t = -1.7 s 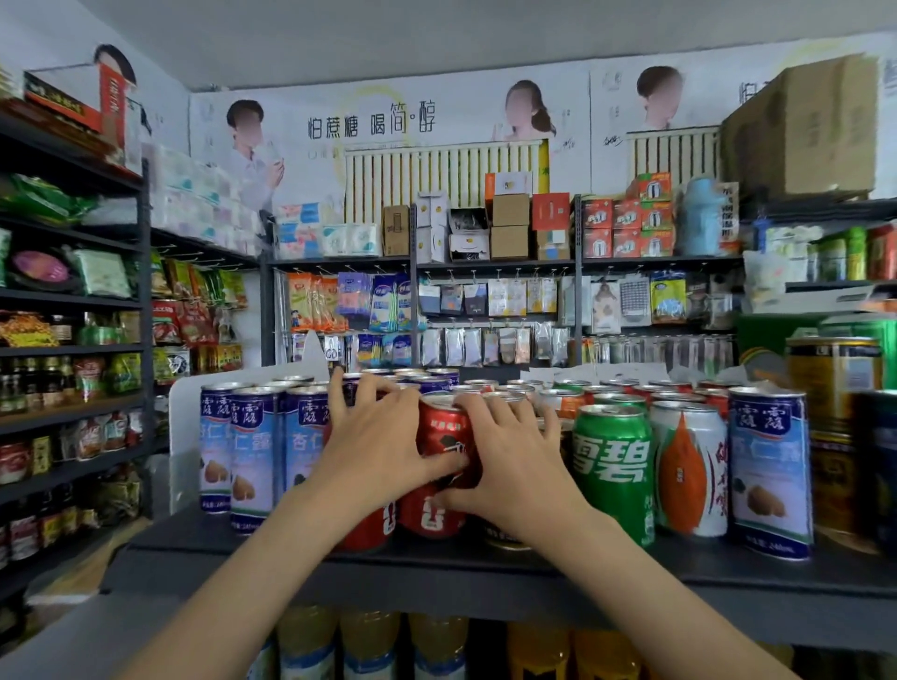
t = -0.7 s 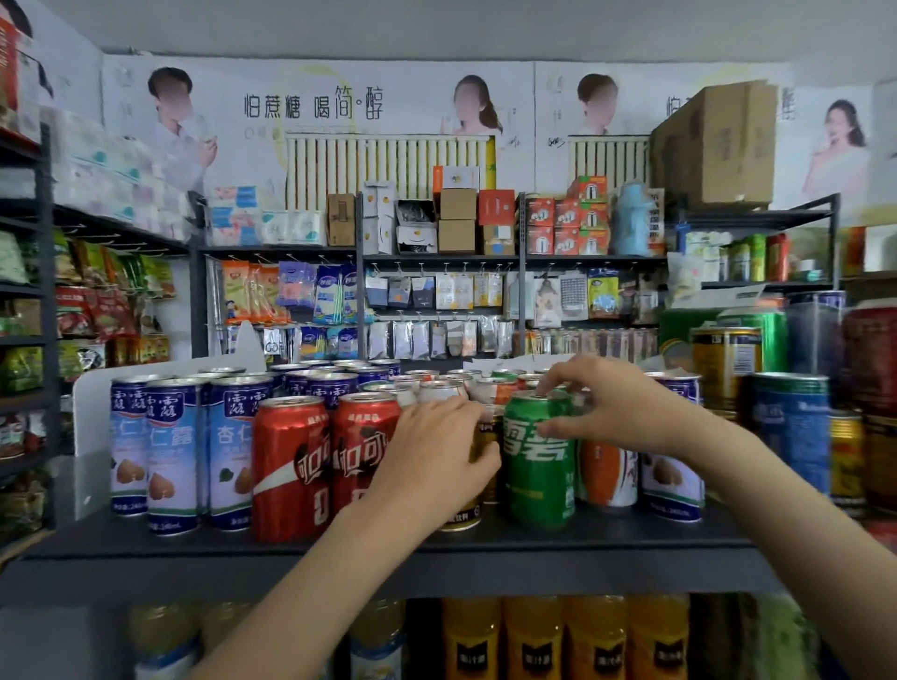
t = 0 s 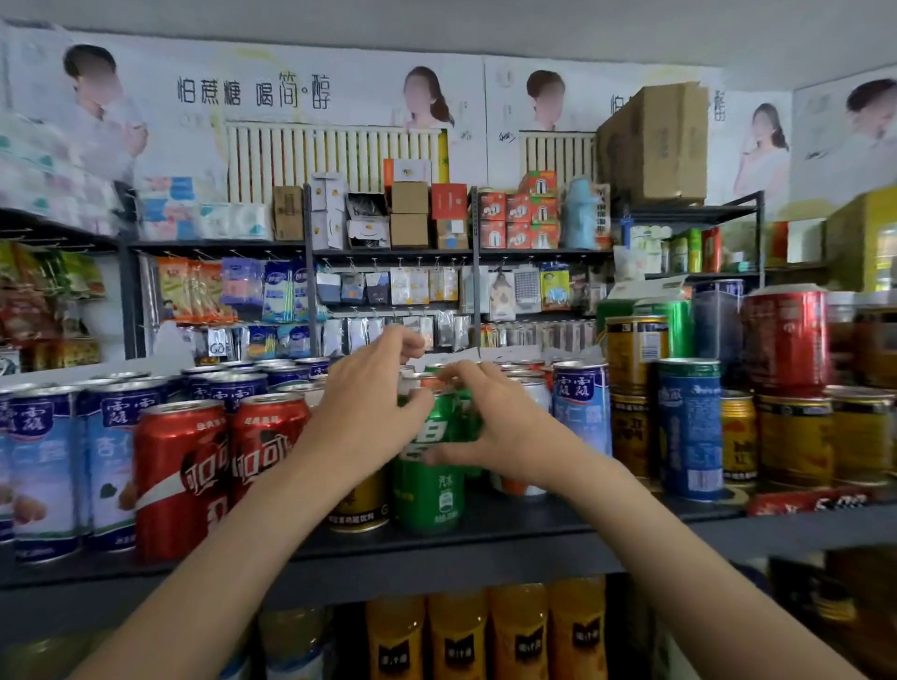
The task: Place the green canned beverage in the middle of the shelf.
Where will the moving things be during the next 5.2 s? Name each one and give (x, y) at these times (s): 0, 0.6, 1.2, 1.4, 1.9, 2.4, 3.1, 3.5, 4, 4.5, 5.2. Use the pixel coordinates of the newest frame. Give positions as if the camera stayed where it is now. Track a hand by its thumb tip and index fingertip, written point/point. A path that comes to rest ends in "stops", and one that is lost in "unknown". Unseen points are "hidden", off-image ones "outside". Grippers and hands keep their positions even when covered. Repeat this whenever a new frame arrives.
blue and white almond drink can: (582, 421) (592, 433) (555, 425) (500, 445) (473, 436) stops
slim blue can with teal rim: (690, 428) (704, 431) (679, 434) (638, 435) (590, 442) (593, 445) (591, 444) (594, 445) (586, 440) stops
gold Red Bull can: hidden (622, 437) (622, 437) (620, 437) (616, 437) (612, 437) (651, 450) (651, 450) (651, 450) (651, 450) hidden
gold Red Bull can: (636, 353) (636, 353) (636, 353) (636, 353) (636, 353) (636, 353) (636, 353) (638, 354) (681, 321) (636, 334) (643, 451)
left hand: (431, 386)/(431, 339) (636, 398)/(585, 321) (590, 374)/(563, 338) (542, 397)/(514, 358) (604, 432)/(595, 340) (625, 437)/(584, 355) (622, 435)/(579, 359) (644, 425)/(576, 352) (616, 449)/(553, 384) (616, 439)/(555, 374) (617, 419)/(591, 343)
right hand: (417, 451)/(432, 371) (675, 410)/(670, 345) (644, 406)/(650, 355) (604, 408)/(610, 357) (549, 414)/(571, 365) (591, 437)/(589, 385) (643, 381)/(652, 360) (613, 356)/(643, 307) (657, 324)/(700, 281) (613, 335)/(649, 296) (609, 461)/(631, 398)

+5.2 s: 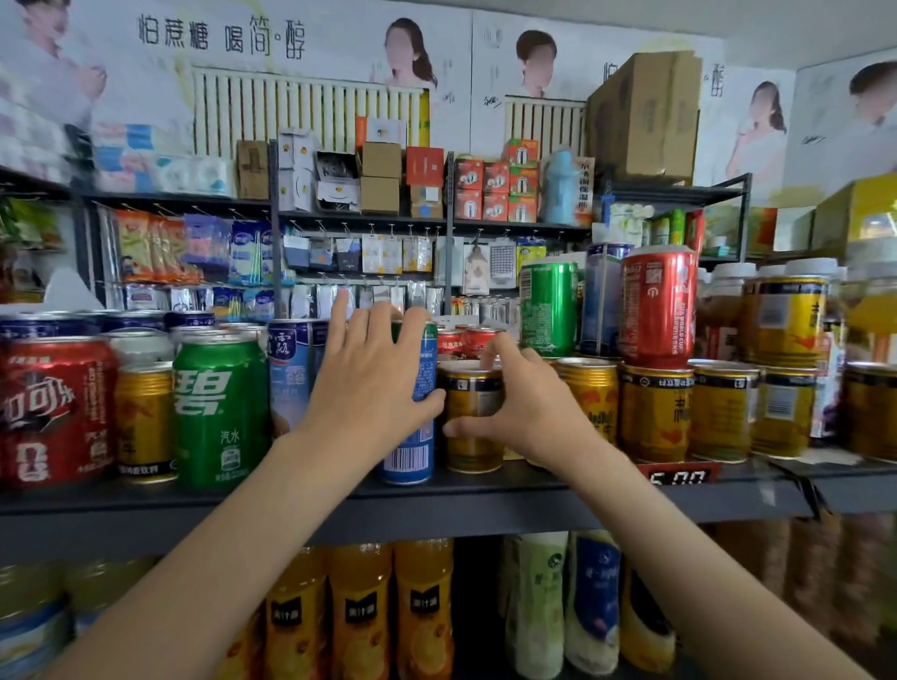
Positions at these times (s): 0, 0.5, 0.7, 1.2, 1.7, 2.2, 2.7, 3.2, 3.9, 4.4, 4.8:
gold Red Bull can: (511, 403) (511, 403) (511, 403) (517, 255) (553, 307) (518, 322) (509, 402) stops
red cola can: (657, 306) (657, 306) (657, 306) (657, 306) (657, 306) (657, 306) (657, 306) (657, 306) (670, 308) (676, 308) (674, 294)
left hand: (450, 381)/(430, 298) (461, 391)/(421, 323) (500, 422)/(493, 372) (511, 343)/(492, 310) (579, 287)/(539, 227) (504, 384)/(499, 365) (488, 372)/(491, 357) (509, 345)/(519, 348) (588, 360)/(593, 323) (625, 388)/(600, 325) (682, 365)/(641, 265)
right hand: (439, 426)/(477, 361) (514, 392)/(471, 342) (515, 399)/(469, 357) (521, 273)/(554, 219) (527, 308)/(572, 219) (482, 323)/(524, 274) (490, 352)/(515, 344) (574, 359)/(585, 358) (668, 264)/(682, 251) (646, 316)/(687, 234) (648, 331)/(711, 243)

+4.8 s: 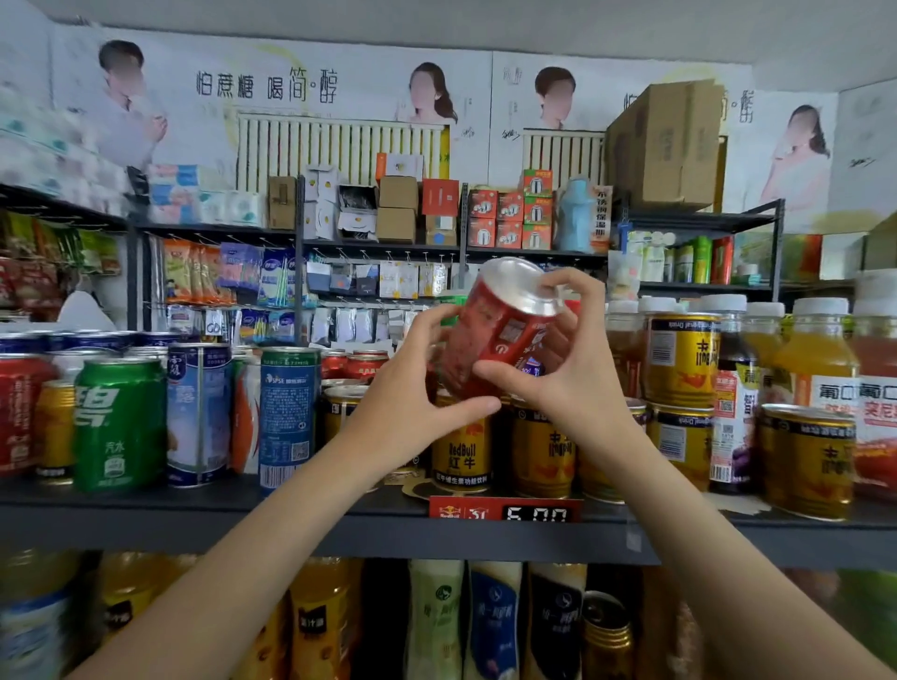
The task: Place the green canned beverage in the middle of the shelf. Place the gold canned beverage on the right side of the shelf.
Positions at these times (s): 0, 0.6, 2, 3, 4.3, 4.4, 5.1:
red cola can: (496, 329) (392, 340) (303, 307) stops
green Sprite can: (454, 325) (454, 325) (454, 325) (459, 341) (126, 433) (146, 433) (204, 433)
left hand: (508, 399)/(475, 301) (419, 319)/(413, 266) (259, 340)/(285, 343) (383, 318)/(397, 317) (152, 413)/(140, 356) (173, 411)/(160, 353) (214, 439)/(215, 347)
right hand: (477, 365)/(536, 281) (367, 382)/(408, 280) (269, 304)/(319, 269) (429, 319)/(448, 280) (80, 481)/(171, 374) (92, 477)/(184, 372) (186, 450)/(198, 347)

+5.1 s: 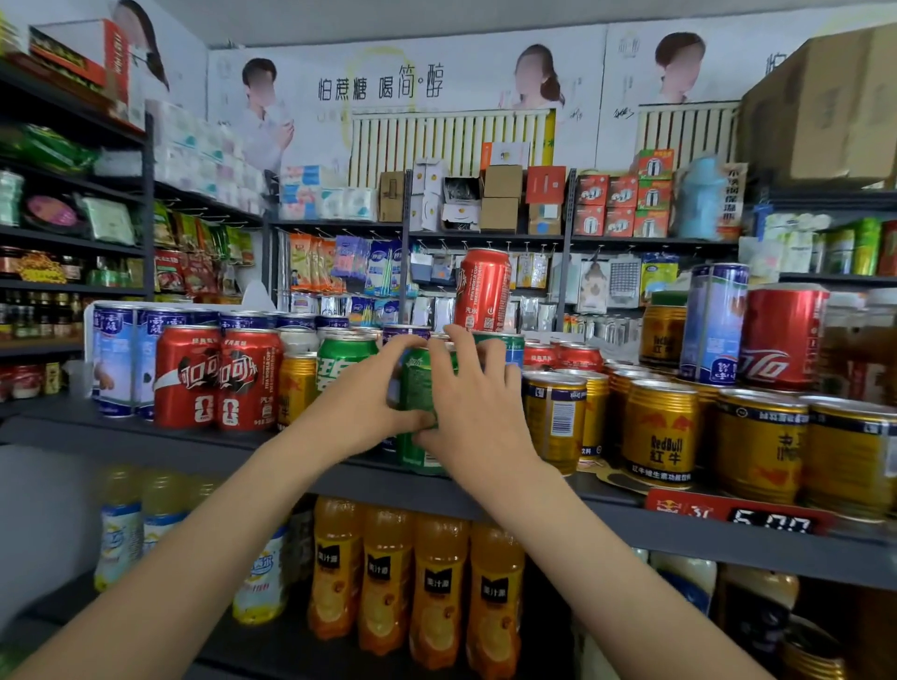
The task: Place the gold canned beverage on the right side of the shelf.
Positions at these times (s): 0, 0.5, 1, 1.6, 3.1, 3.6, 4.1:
gold Red Bull can: (758, 446) (758, 446) (758, 446) (768, 447) (719, 419) (698, 440) (698, 440)
gold Red Bull can: (849, 457) (849, 457) (849, 457) (849, 457) (849, 457) (848, 462) (835, 320)
left hand: (443, 412)/(436, 329) (452, 414)/(420, 321) (452, 360)/(443, 307) (659, 385)/(671, 343) (762, 408)/(726, 337) (754, 347)/(723, 356) (814, 312)/(778, 317)
right hand: (418, 420)/(428, 328) (428, 434)/(434, 332) (475, 408)/(484, 336) (707, 392)/(666, 376) (792, 373)/(778, 349) (782, 425)/(815, 374) (876, 321)/outside

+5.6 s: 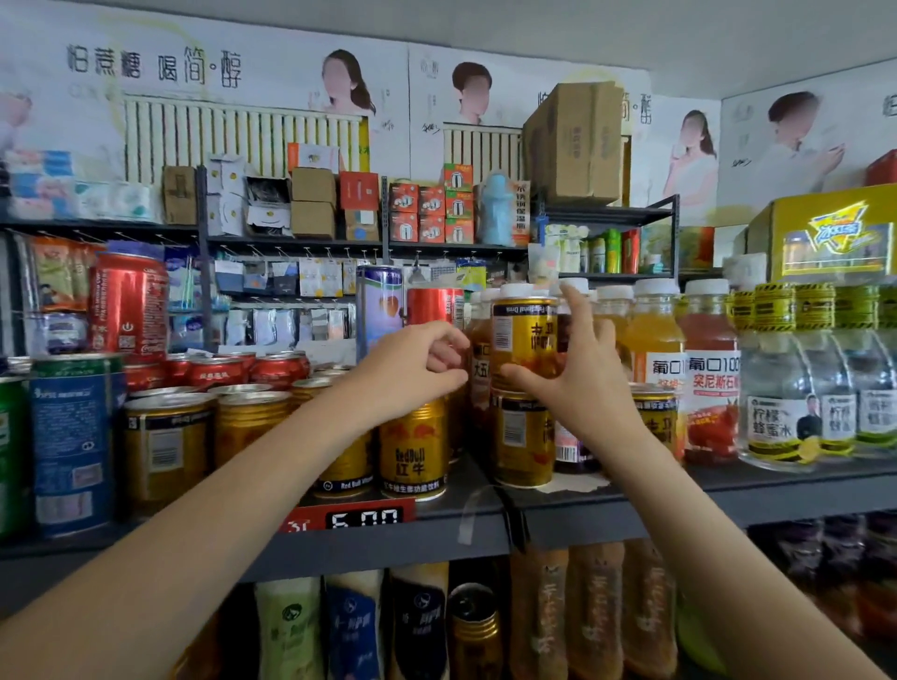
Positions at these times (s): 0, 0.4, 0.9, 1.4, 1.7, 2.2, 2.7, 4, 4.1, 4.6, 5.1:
gold Red Bull can: (523, 341) (524, 336) (561, 282) (628, 352) (611, 373) (609, 363) (607, 369) (473, 344) (473, 345) (491, 343) (480, 344)
gold Red Bull can: (523, 437) (523, 437) (523, 437) (521, 439) (496, 444) (506, 426) (491, 373) (476, 439) (477, 439) (491, 436) (483, 436)
left hand: (470, 371)/(475, 340) (516, 367)/(492, 312) (532, 274)/(538, 286) (571, 423)/(542, 354) (529, 443)/(520, 378) (498, 445)/(533, 371) (529, 380)/(500, 318) (473, 405)/(438, 342) (478, 402)/(440, 344) (503, 400)/(460, 347) (490, 416)/(446, 350)
right hand: (501, 364)/(561, 274) (492, 363)/(559, 274) (581, 283)/(584, 242) (615, 325)/(643, 292) (590, 345)/(612, 307) (583, 332)/(616, 297) (579, 335)/(628, 303) (452, 317)/(487, 296) (455, 319)/(485, 295) (495, 323)/(498, 300) (474, 344)/(479, 291)

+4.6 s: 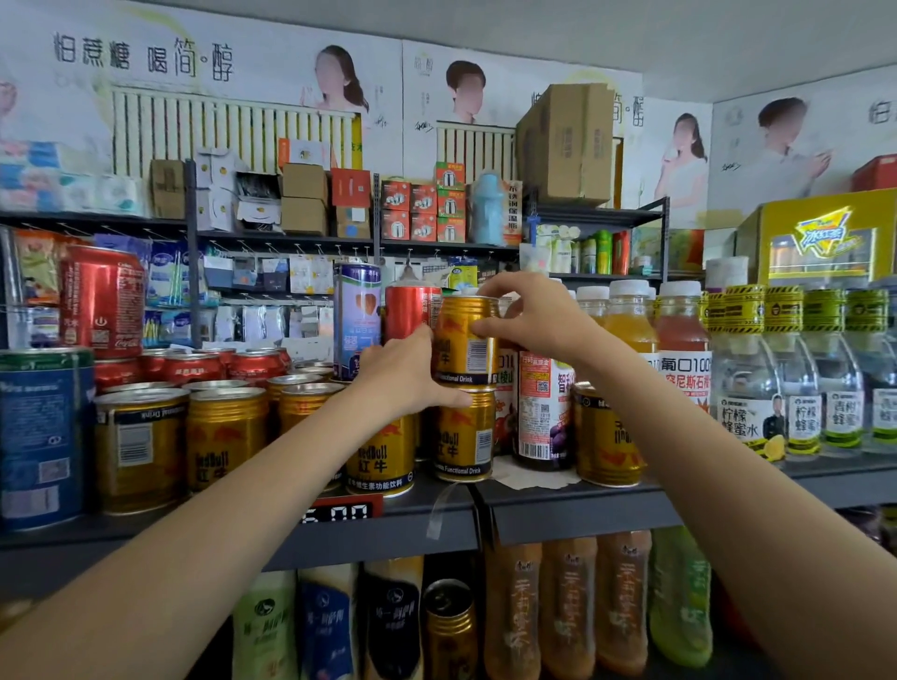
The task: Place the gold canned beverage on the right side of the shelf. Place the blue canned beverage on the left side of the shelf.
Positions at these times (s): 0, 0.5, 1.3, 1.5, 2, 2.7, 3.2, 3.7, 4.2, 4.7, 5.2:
gold Red Bull can: (464, 341) (453, 342) (441, 339) (441, 339) (441, 339) (441, 339) (441, 339) (441, 339) (441, 339) hidden hidden
gold Red Bull can: (610, 435) (610, 435) (610, 435) (611, 433) (554, 359) (506, 441) (434, 433) (434, 433) (434, 433) hidden hidden
blue and white almond drink can: (357, 321) (357, 321) (357, 321) (357, 321) (357, 321) (357, 321) (357, 321) (333, 314) (135, 256) outside outside
left hand: (475, 397)/(435, 345) (462, 413)/(422, 347) (511, 348)/(515, 319) (527, 376)/(529, 347) (542, 355)/(517, 306) (437, 357)/(451, 349) (246, 362)/(274, 349) (235, 338)/(253, 312) (135, 254)/(96, 203) outside outside
right hand: (466, 321)/(472, 298) (445, 342)/(452, 289) (581, 357)/(611, 360) (574, 417)/(613, 384) (558, 338)/(550, 335) (480, 440)/(529, 399) (332, 292)/(358, 228) (301, 292)/(339, 236) (172, 306)/(152, 213) outside outside

